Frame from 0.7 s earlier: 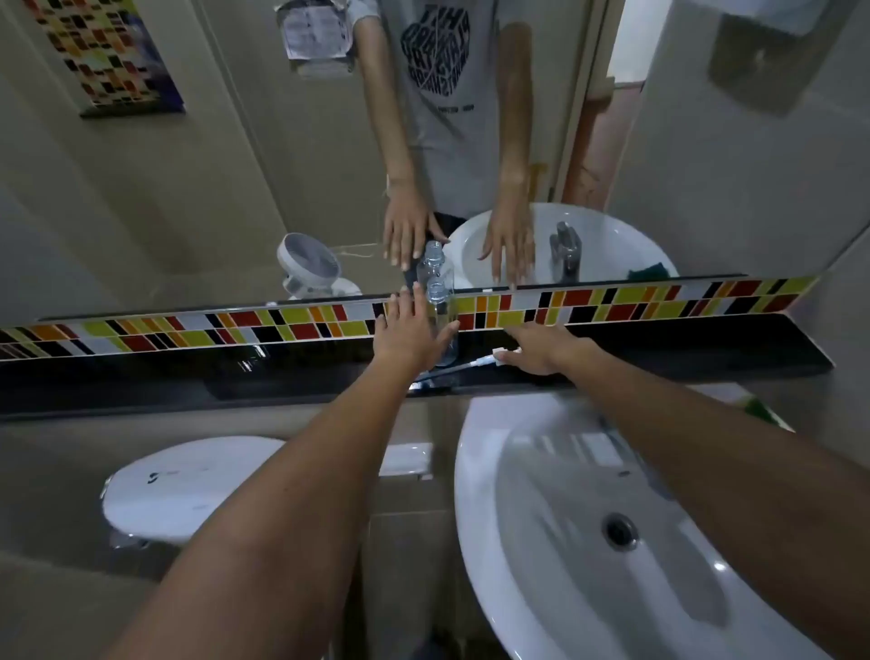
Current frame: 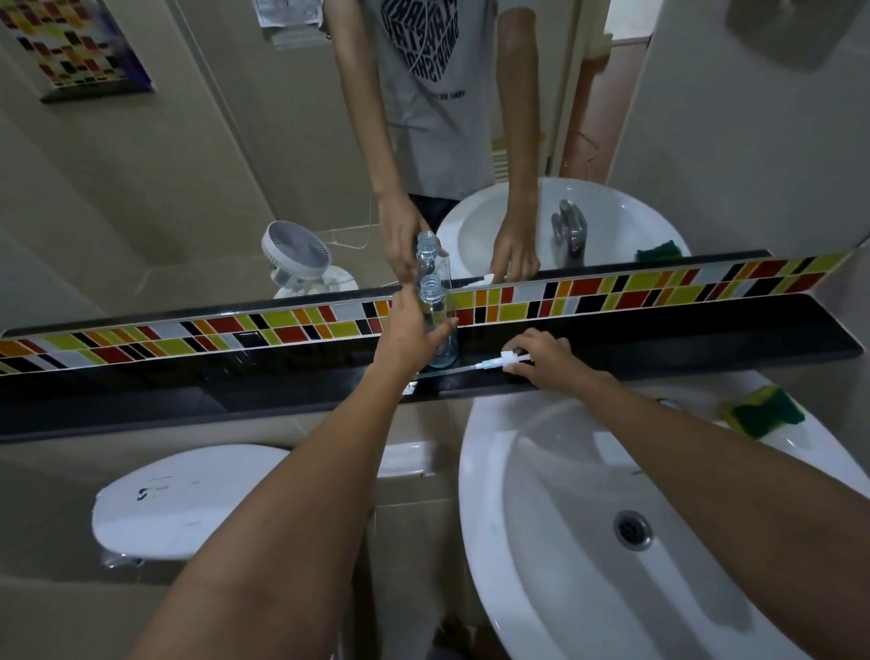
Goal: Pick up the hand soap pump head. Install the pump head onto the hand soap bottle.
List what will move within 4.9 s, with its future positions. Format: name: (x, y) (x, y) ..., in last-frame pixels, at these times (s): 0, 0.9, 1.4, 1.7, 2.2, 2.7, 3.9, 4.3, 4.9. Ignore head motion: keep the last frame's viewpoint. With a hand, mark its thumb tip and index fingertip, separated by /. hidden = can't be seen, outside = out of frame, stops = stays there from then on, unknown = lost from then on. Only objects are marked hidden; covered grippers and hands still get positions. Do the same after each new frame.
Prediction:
white soap pump head with dip tube: (510, 359) (529, 224) (483, 161) (451, 199) (436, 271) (434, 279) stops
left hand: (458, 321)/(425, 288) (458, 338)/(436, 303) stops
right hand: (507, 367)/(504, 354) (528, 243)/(527, 215) (484, 188)/(482, 154) (452, 224)/(448, 195) (436, 291)/(439, 275) (427, 303)/(437, 287) (443, 304)/(451, 289) (441, 304)/(446, 282) (442, 304)/(446, 279)

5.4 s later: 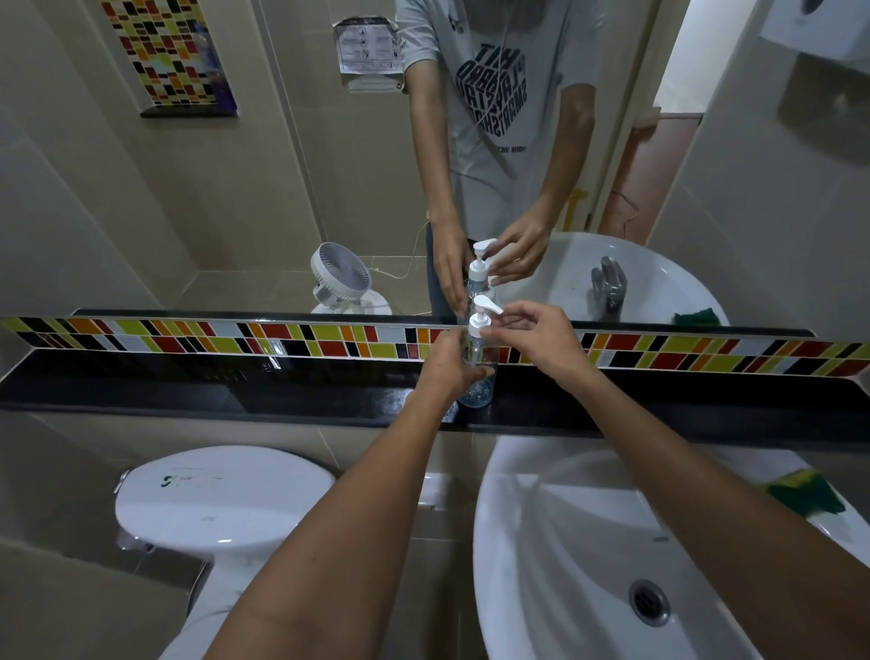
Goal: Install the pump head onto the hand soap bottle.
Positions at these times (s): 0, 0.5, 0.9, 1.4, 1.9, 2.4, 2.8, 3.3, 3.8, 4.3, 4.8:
left hand: (493, 372)/(476, 336) (492, 371)/(476, 340) (493, 373)/(477, 340) (489, 370)/(471, 341) (493, 370)/(472, 338) (494, 373)/(474, 339) (495, 373)/(473, 338) (494, 373)/(471, 336) (493, 372)/(472, 338) (494, 374)/(473, 338) (494, 376)/(456, 336)
right hand: (485, 337)/(493, 315) (482, 344)/(490, 315) (476, 344)/(484, 314) (463, 336)/(478, 315) (473, 339)/(477, 312) (472, 340)/(478, 312) (488, 308)/(480, 293) (491, 301)/(476, 291) (485, 298)/(469, 302) stops

